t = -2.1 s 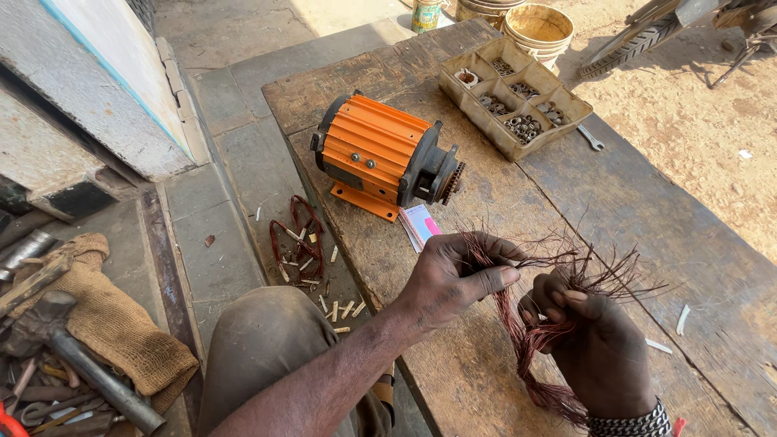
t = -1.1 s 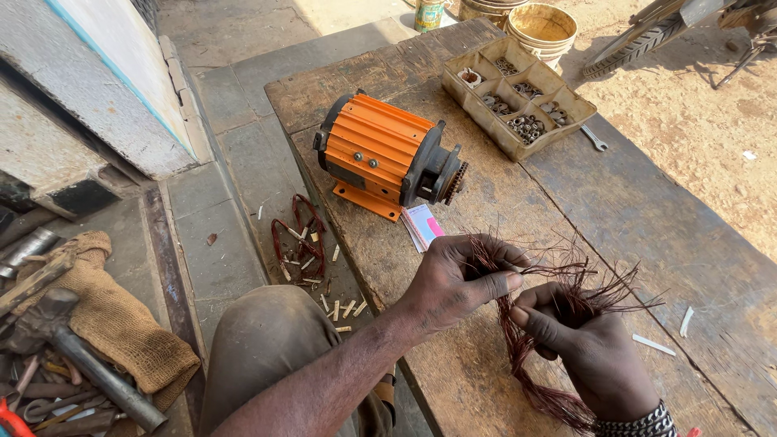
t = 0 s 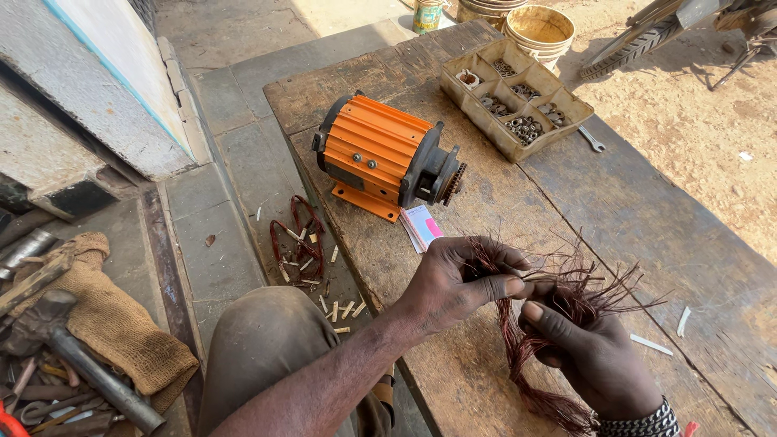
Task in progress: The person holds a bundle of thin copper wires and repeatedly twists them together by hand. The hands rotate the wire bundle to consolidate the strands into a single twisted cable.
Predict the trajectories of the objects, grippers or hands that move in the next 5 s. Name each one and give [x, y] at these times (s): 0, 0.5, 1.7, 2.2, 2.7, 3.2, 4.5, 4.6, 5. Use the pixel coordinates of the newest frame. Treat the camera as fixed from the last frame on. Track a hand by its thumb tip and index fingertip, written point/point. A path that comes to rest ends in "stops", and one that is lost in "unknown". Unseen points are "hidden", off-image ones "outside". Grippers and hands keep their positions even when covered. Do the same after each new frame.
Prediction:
right hand: [537, 309]/[525, 294] [531, 303]/[515, 301] [549, 291]/[528, 297] [555, 282]/[548, 302] [539, 308]/[548, 310] [561, 313]/[545, 295] [529, 298]/[524, 308] [556, 289]/[533, 294] [525, 309]/[524, 309]

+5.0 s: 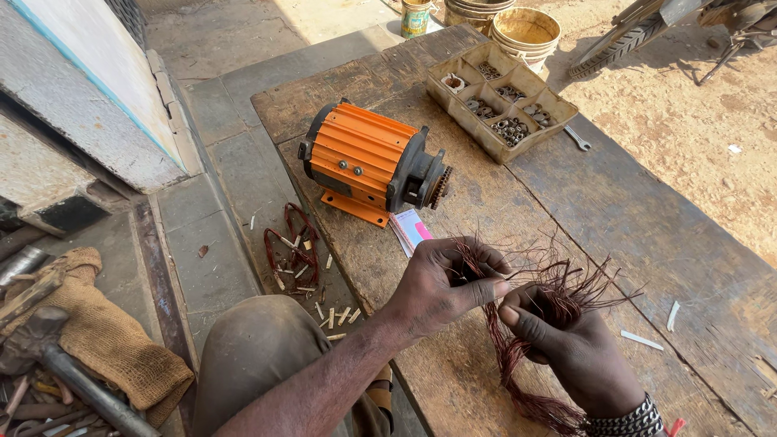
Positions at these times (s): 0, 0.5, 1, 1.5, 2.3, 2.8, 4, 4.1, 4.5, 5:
left hand: [502, 288]/[501, 271] [497, 281]/[497, 264] [498, 282]/[498, 266] [501, 289]/[500, 273] [498, 284]/[498, 267] [502, 296]/[506, 286] [497, 282]/[497, 270] [496, 284]/[502, 270] [499, 289]/[502, 284] [503, 295]/[503, 288]
right hand: [511, 313]/[511, 313] [537, 302]/[513, 298] [541, 304]/[525, 296] [507, 313]/[507, 310] [525, 300]/[509, 309] [530, 303]/[514, 291] [559, 297]/[543, 310] [565, 297]/[548, 319] [530, 302]/[517, 297] [528, 303]/[518, 303]

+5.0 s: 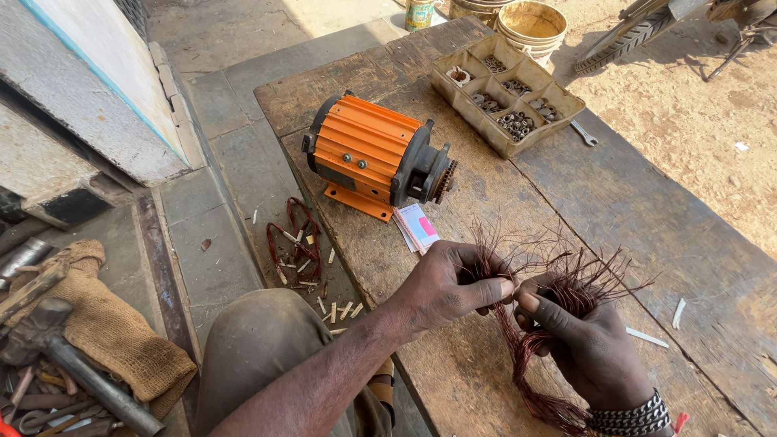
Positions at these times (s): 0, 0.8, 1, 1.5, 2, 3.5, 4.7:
right hand: [533, 299]/[522, 298] [564, 298]/[538, 307] [548, 300]/[527, 290] [550, 291]/[528, 275] [517, 313]/[515, 318] [544, 308]/[525, 297] [522, 311]/[516, 308]

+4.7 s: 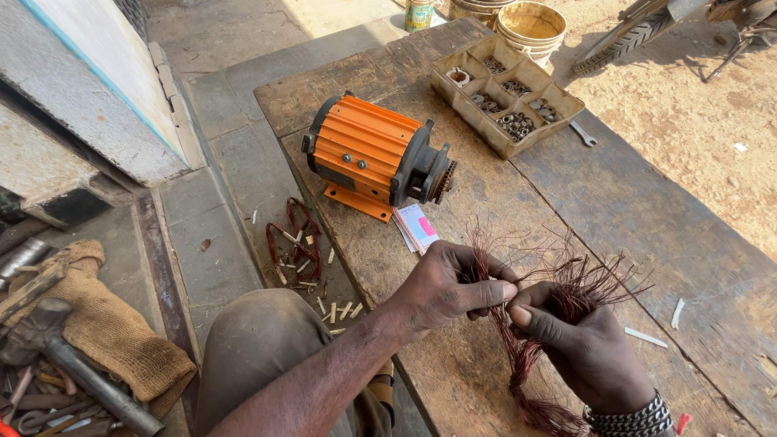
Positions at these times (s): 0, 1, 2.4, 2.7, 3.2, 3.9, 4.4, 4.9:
bundle of thin copper wires: [523, 348] [520, 343] [517, 344] [520, 341] [516, 345] [523, 327] [512, 336] [514, 332]
left hand: [511, 290]/[513, 285] [505, 288]/[496, 287] [510, 290]/[504, 289] [506, 283]/[504, 277] [512, 294]/[512, 283] [494, 275]/[491, 262] [504, 287]/[483, 280] [505, 282]/[488, 267]
right hand: [523, 311]/[517, 307] [530, 304]/[524, 298] [524, 307]/[507, 300] [543, 303]/[524, 299] [518, 312]/[511, 306] [559, 285]/[535, 285] [522, 313]/[516, 301] [537, 299]/[521, 288]

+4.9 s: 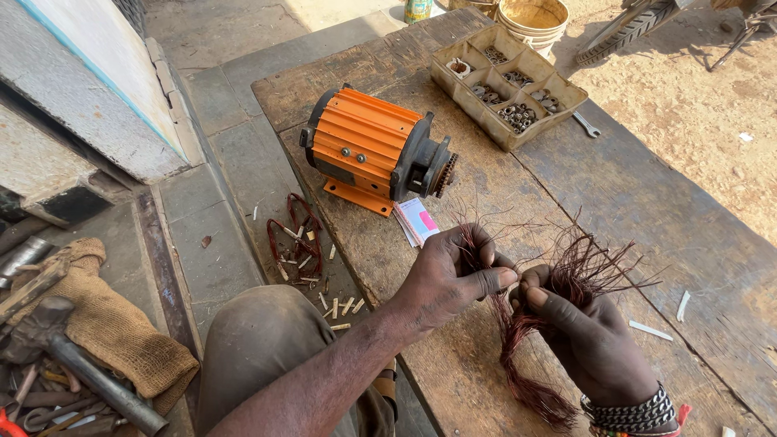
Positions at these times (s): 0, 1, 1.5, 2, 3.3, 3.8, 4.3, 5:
bundle of thin copper wires: [516, 327] [514, 324] [520, 325] [533, 327] [533, 330] [529, 329] [531, 322] [529, 332]
left hand: [508, 276]/[490, 261] [507, 282]/[494, 255] [511, 280]/[493, 260] [511, 282]/[496, 261] [510, 283]/[518, 271] [511, 277]/[513, 274] [512, 271]/[513, 265] [513, 289]/[505, 271]
right hand: [540, 294]/[524, 283] [530, 293]/[520, 282] [538, 294]/[531, 288] [554, 274]/[542, 269] [550, 278]/[541, 270] [546, 280]/[537, 286] [552, 278]/[558, 283] [533, 284]/[527, 278]

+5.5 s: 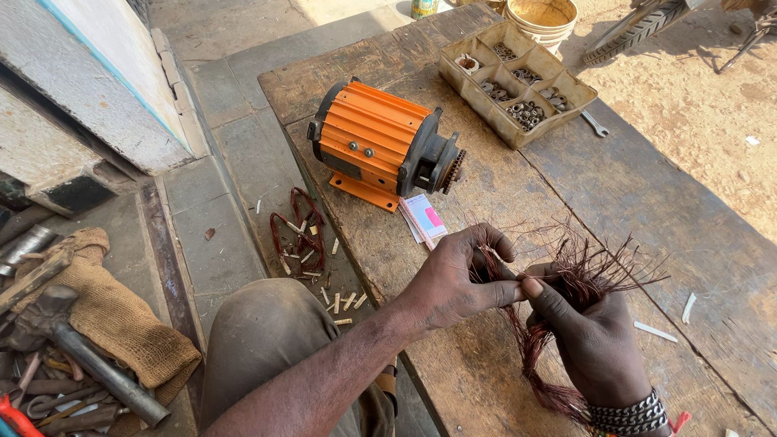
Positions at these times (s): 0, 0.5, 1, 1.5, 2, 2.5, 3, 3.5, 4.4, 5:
bundle of thin copper wires: [534, 335] [540, 330] [544, 317] [553, 314] [530, 315] [537, 314] [527, 324] [535, 315] [531, 326] [528, 324]
left hand: [522, 294]/[508, 262] [520, 286]/[508, 252] [514, 277]/[516, 245] [521, 266]/[534, 291] [528, 283]/[540, 275] [518, 273]/[515, 269] [524, 284]/[527, 284] [521, 275]/[517, 271] [527, 287]/[530, 290] [527, 284]/[524, 289]
right hand: [532, 286]/[525, 284] [557, 276]/[541, 280] [594, 261]/[568, 272] [623, 258]/[593, 266] [581, 269]/[554, 282] [575, 273]/[566, 267] [558, 281]/[544, 271] [584, 276]/[565, 281] [560, 279]/[547, 266] [554, 275]/[540, 271]

